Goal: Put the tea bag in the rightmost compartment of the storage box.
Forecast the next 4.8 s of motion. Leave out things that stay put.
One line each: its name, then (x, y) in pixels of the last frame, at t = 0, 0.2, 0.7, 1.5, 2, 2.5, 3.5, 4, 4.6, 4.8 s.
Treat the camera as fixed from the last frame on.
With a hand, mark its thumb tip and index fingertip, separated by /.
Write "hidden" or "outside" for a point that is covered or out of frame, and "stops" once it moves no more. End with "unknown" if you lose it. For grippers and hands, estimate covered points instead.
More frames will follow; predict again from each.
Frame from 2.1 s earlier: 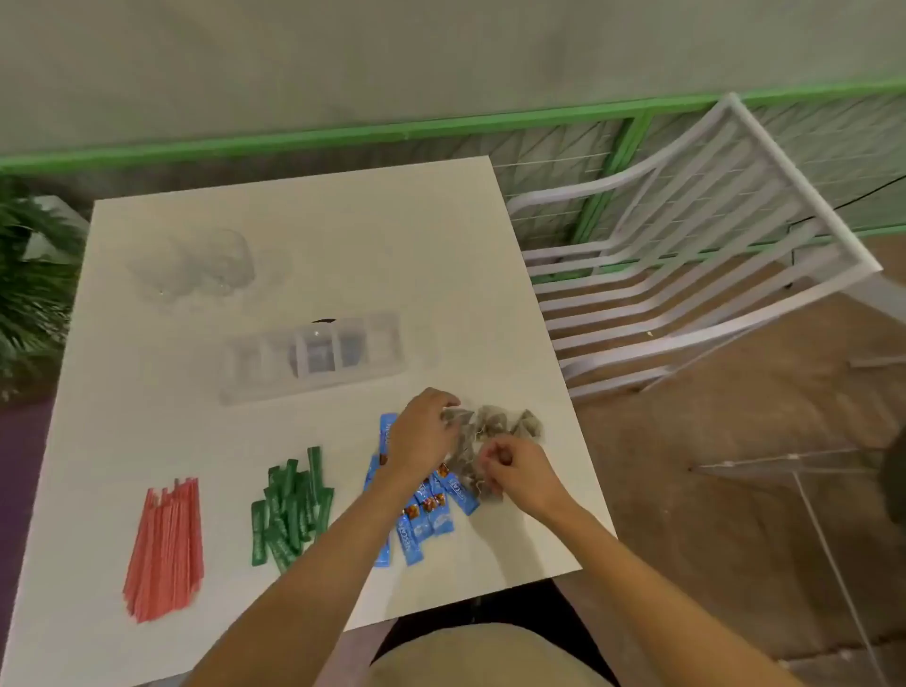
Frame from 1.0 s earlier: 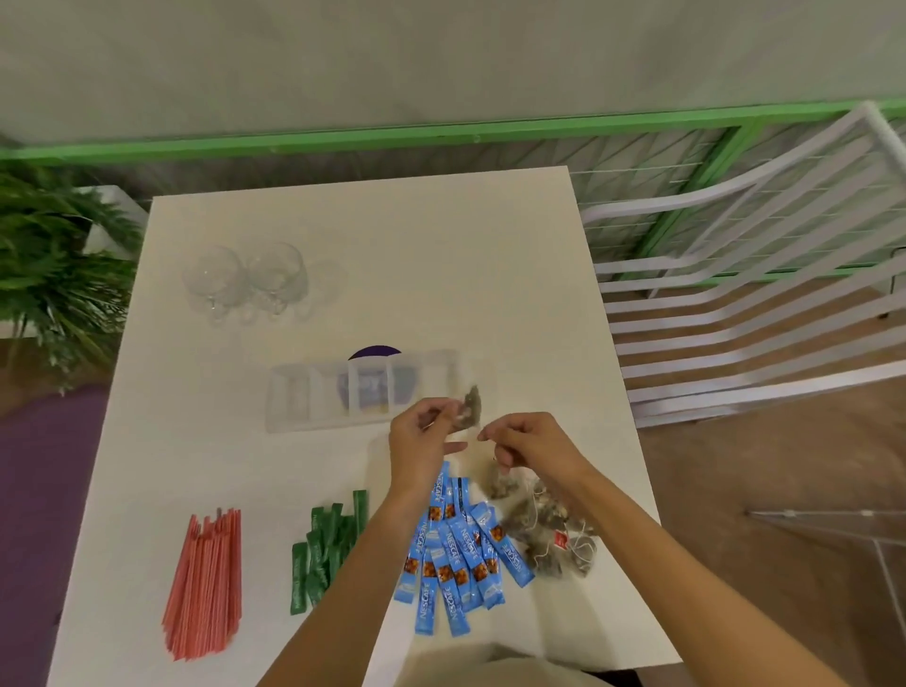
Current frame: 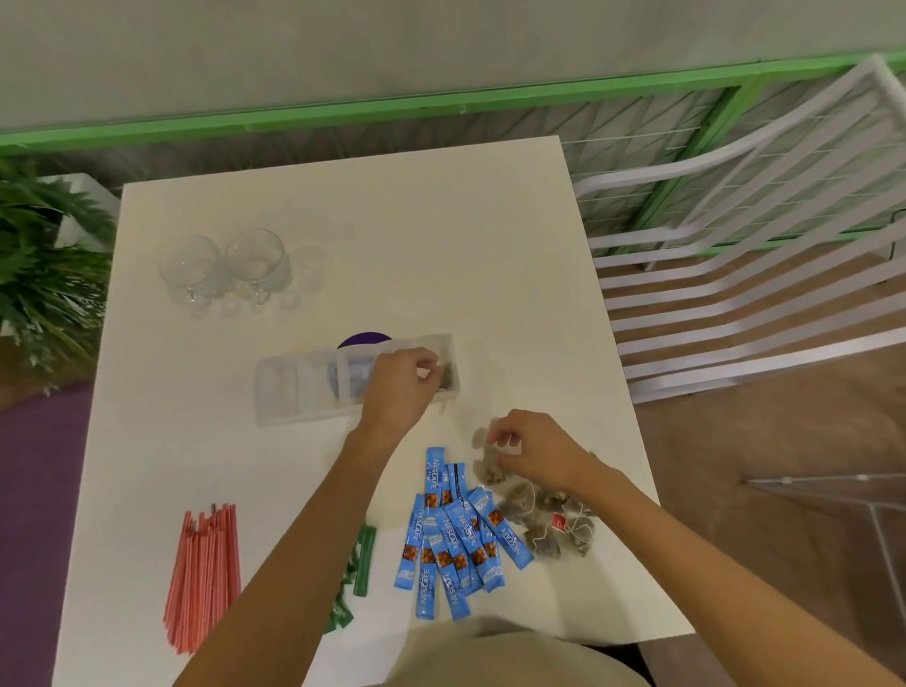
pyramid tea bag: (493, 465) (495, 464) (498, 467) (429, 359) (440, 375) (443, 380) (443, 380) hidden hidden hidden
pyramid tea bag: hidden hidden hidden hidden (519, 500) (519, 503) (453, 416) (440, 373) stops
left hand: (436, 366)/(434, 358) (441, 403)/(455, 394) (493, 469)/(494, 450) (431, 362)/(436, 352) (435, 365)/(433, 357) (467, 448)/(479, 442) (449, 419)/(449, 400) (431, 359)/(435, 353) (443, 380)/(452, 368) (496, 444)/(507, 438)
right hand: (498, 454)/(489, 444) (507, 475)/(488, 449) (503, 453)/(501, 456) (517, 463)/(513, 456) (525, 507)/(511, 487) (521, 492)/(515, 490) (514, 460)/(518, 455) (536, 453)/(534, 450) (548, 455)/(543, 449) (558, 465)/(552, 448)

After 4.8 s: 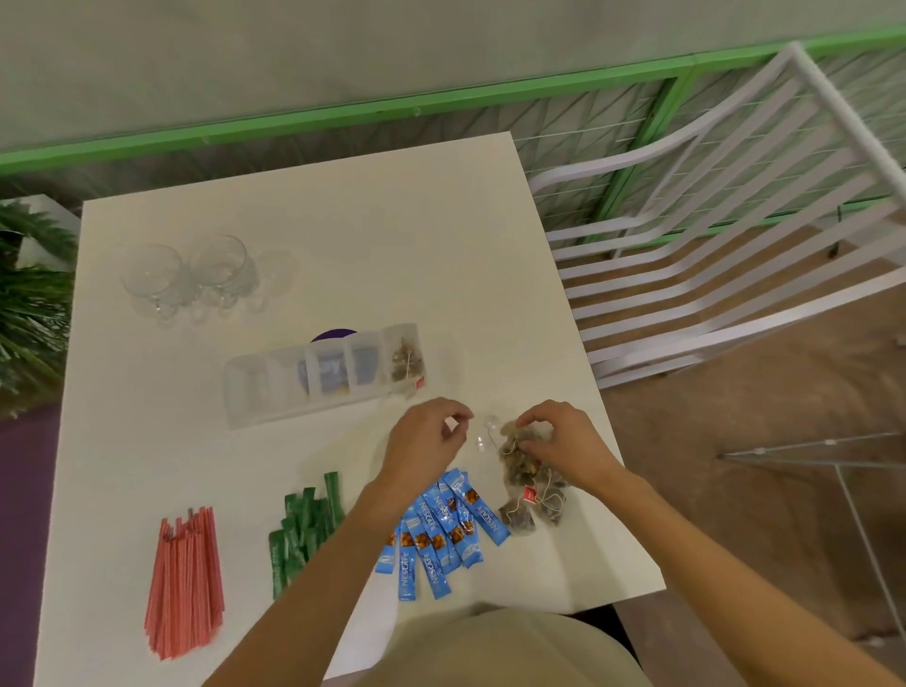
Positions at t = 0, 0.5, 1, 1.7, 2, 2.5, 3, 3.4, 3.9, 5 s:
pyramid tea bag: (512, 436) (520, 444) (513, 441) (396, 351) (406, 358) hidden hidden hidden hidden hidden
pyramid tea bag: hidden hidden hidden (516, 453) (517, 452) (512, 448) (488, 445) (441, 410) (398, 353) (406, 358)
pyramid tea bag: hidden hidden hidden hidden hidden hidden hidden (560, 476) (559, 447) (537, 429)
left hand: (463, 423)/(473, 417) (506, 449)/(512, 445) (517, 442)/(513, 425) (404, 357)/(398, 344) (411, 365)/(408, 356) (403, 370)/(405, 359) (493, 455)/(495, 433) (445, 414)/(446, 396) (398, 354)/(400, 345) (430, 399)/(438, 386)
right hand: (524, 439)/(519, 423) (532, 434)/(530, 437) (516, 430)/(518, 437) (519, 459)/(508, 437) (525, 447)/(510, 437) (524, 442)/(524, 443) (497, 442)/(499, 444) (515, 427)/(512, 423) (558, 444)/(552, 427) (556, 421)/(547, 421)

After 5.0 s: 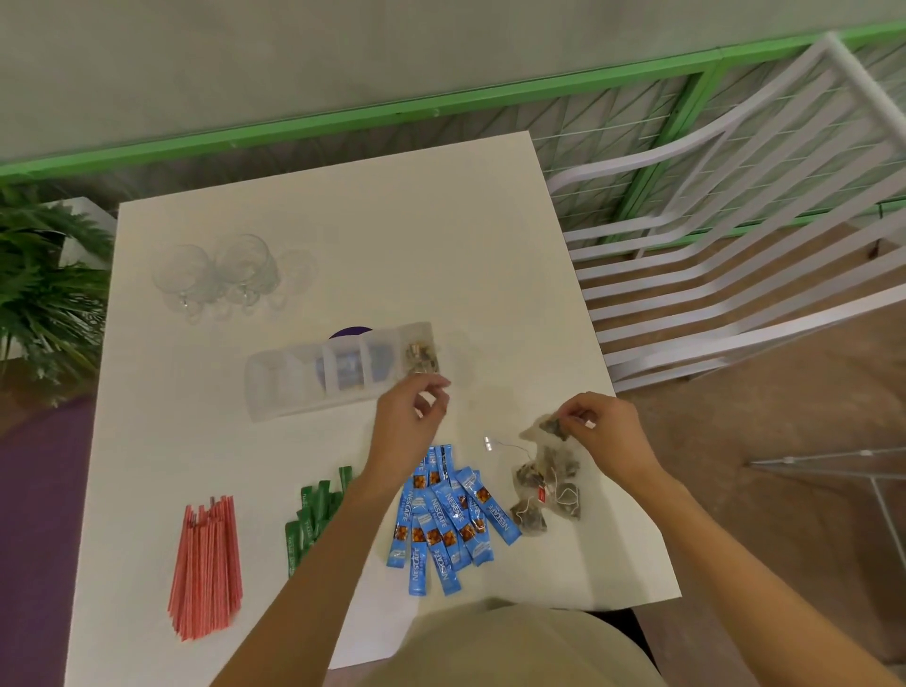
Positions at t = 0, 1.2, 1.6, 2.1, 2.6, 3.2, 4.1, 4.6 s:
pyramid tea bag: (549, 429) (404, 343) (421, 359) (425, 356) (419, 351) (419, 351) hidden hidden
pyramid tea bag: (558, 463) (558, 463) (553, 457) (556, 458) (542, 445) (496, 452) (414, 353) (417, 348)
left hand: (442, 396)/(450, 384) (403, 341)/(401, 324) (421, 356)/(422, 341) (421, 355)/(426, 342) (475, 430)/(485, 420) (498, 449)/(500, 437) (418, 349)/(416, 337) (424, 378)/(423, 359)
right hand: (569, 422)/(560, 421) (568, 455)/(558, 440) (567, 466)/(557, 448) (569, 464)/(563, 460) (550, 449)/(547, 447) (522, 457)/(519, 456) (535, 474)/(526, 458) (541, 463)/(537, 467)

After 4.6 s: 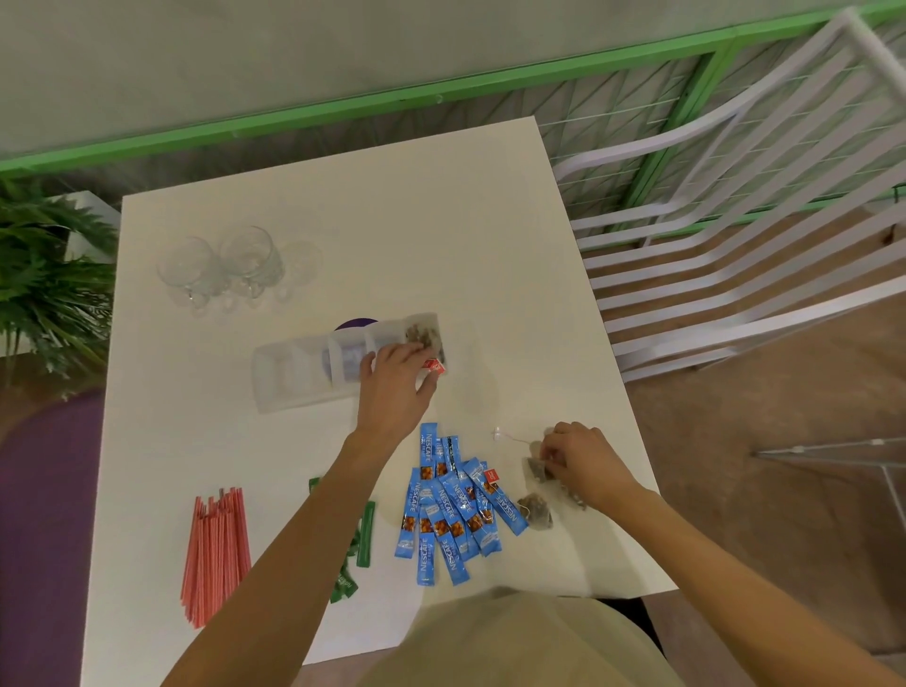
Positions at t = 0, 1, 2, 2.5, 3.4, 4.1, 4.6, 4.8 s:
pyramid tea bag: (542, 460) (508, 451) (421, 340) stops
pyramid tea bag: hidden hidden (573, 482) (562, 477) (536, 456) (537, 473) (511, 465) (495, 448)
left hand: (430, 369)/(429, 350) (513, 458)/(515, 442) (417, 347)/(413, 323) (426, 364)/(421, 333) (531, 451)/(533, 442) (547, 482)/(546, 468) (520, 456)/(519, 463) (501, 439)/(500, 445)
right hand: (548, 454)/(545, 458) (519, 456)/(522, 457) (571, 478)/(561, 469) (571, 479)/(565, 480) (539, 436)/(540, 455) (529, 430)/(526, 441) (519, 409)/(524, 421) (509, 396)/(512, 405)

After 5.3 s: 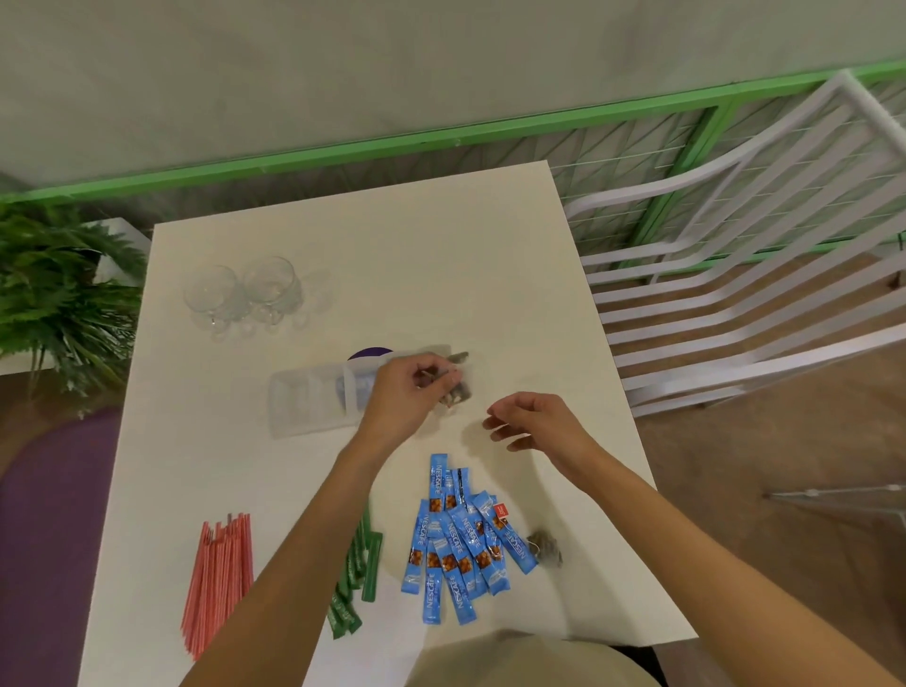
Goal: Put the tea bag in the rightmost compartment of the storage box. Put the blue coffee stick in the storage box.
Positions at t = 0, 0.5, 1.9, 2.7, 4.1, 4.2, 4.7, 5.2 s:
pyramid tea bag: (544, 548) (544, 548) (538, 547) (426, 365) (439, 354) stops
blue coffee stick: (487, 555) (487, 555) (487, 555) (487, 555) (487, 555) (485, 552) (486, 549) (448, 496)
blue coffee stick: (505, 534) (505, 534) (505, 534) (505, 534) (508, 535) (507, 533) (513, 542) (488, 489)
left hand: (456, 374)/(458, 376) (442, 375)/(441, 377) (532, 557)/(533, 528) (423, 358)/(423, 359) (470, 524)/(453, 515) (473, 528)/(453, 505) (470, 525)/(464, 522) (436, 479)/(433, 481)
right hand: (497, 408)/(488, 416) (541, 503)/(538, 500) (550, 555)/(548, 561) (528, 474)/(524, 474) (505, 527)/(515, 534) (509, 527)/(519, 532) (517, 544)/(516, 536) (495, 494)/(485, 465)

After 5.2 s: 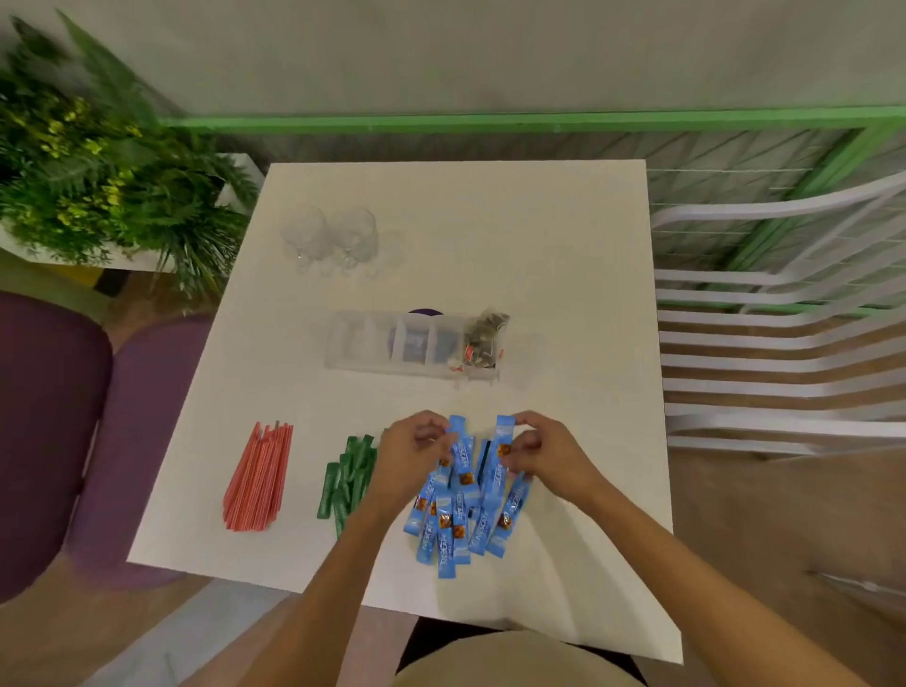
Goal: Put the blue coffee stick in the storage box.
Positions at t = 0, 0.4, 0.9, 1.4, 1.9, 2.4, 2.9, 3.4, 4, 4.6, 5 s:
blue coffee stick: (462, 453) (427, 342) (428, 308) (427, 314) stops
blue coffee stick: (500, 458) (459, 330) (450, 305) (451, 317) (447, 316) (447, 316) (447, 316) (447, 316) (447, 316) hidden hidden
blue coffee stick: (451, 443) (451, 443) (451, 443) (451, 443) (451, 443) (451, 443) (450, 446) (444, 437) (416, 331) (435, 328) (437, 333)
blue coffee stick: hidden (464, 467) (464, 467) (464, 467) (464, 467) (464, 467) (466, 468) (464, 468) (452, 322) (458, 328) (458, 330)
left hand: (454, 435)/(452, 435) (422, 325)/(420, 316) (429, 302)/(429, 290) (431, 311)/(431, 301) (430, 307)/(427, 290) (428, 431)/(432, 430) (453, 455)/(432, 448) (443, 448)/(432, 447) (416, 343)/(415, 339) (435, 329)/(432, 327) (436, 332)/(432, 330)
right hand: (505, 465)/(503, 435) (469, 328)/(474, 327) (455, 303)/(458, 298) (457, 314)/(463, 311) (466, 298)/(469, 280) (495, 419)/(493, 433) (454, 494)/(474, 497) (465, 461)/(476, 473) (461, 310)/(460, 312) stops

